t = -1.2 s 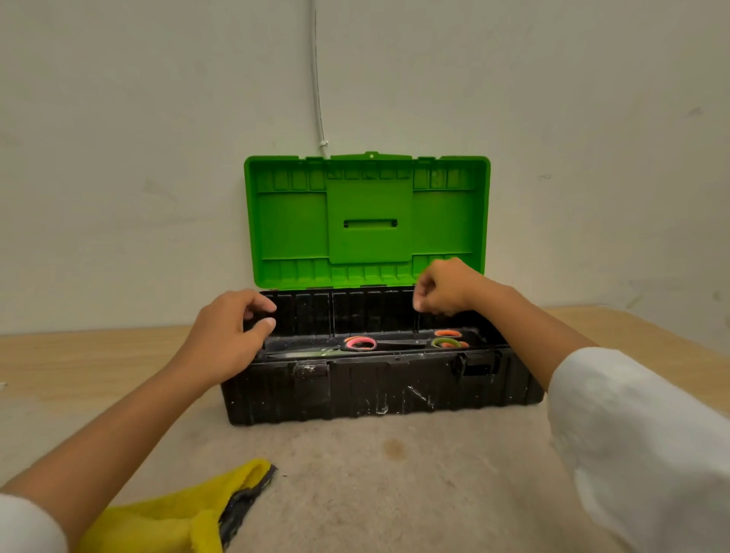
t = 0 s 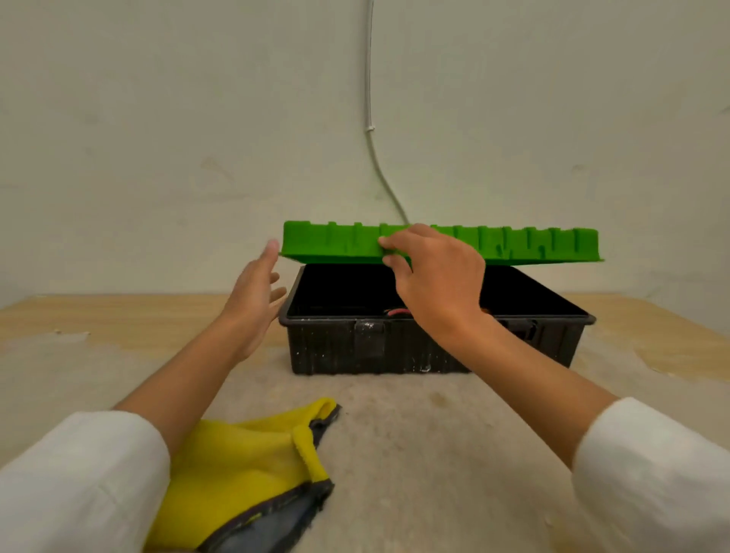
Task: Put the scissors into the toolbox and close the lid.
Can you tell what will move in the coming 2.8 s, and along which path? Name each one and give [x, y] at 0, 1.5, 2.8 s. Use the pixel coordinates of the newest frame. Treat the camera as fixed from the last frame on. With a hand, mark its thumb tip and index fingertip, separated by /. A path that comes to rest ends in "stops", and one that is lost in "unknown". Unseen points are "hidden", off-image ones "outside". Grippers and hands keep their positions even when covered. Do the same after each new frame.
green toolbox lid: [440, 242] [433, 308] [433, 308]
yellow and gray cloth: [245, 479] [236, 494] [181, 346]
left hand: [271, 242]/[277, 255] [198, 508]/[192, 500] [104, 271]/[97, 255]
right hand: [387, 252]/[382, 242] [306, 457]/[291, 462] [195, 259]/[185, 256]

